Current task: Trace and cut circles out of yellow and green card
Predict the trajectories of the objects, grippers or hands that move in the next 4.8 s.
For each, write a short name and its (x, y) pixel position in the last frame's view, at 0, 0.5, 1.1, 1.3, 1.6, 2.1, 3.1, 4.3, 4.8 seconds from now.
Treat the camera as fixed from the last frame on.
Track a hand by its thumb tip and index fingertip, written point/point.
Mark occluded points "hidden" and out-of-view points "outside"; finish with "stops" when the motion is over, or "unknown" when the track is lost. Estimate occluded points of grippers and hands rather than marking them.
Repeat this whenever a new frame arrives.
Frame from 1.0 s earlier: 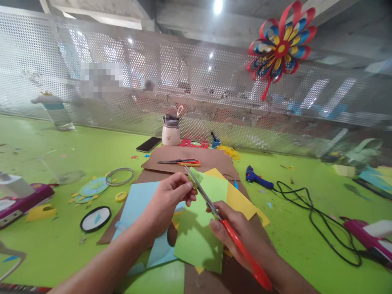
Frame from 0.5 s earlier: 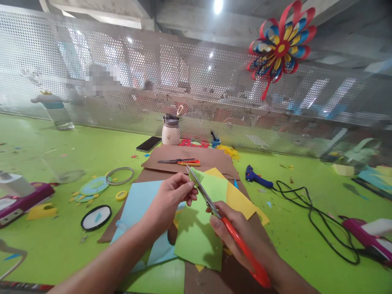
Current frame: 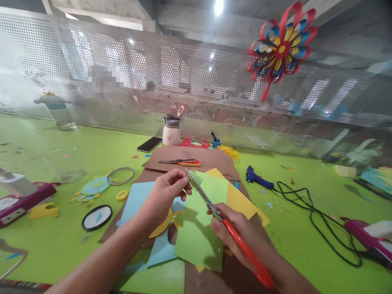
right hand: (207, 221)/(208, 224) (209, 219)/(208, 223) (209, 219)/(209, 224) (210, 219)/(209, 225) (213, 218)/(210, 224) (213, 218)/(210, 226) (217, 213)/(208, 220) (216, 218)/(208, 224) (214, 213)/(207, 228)

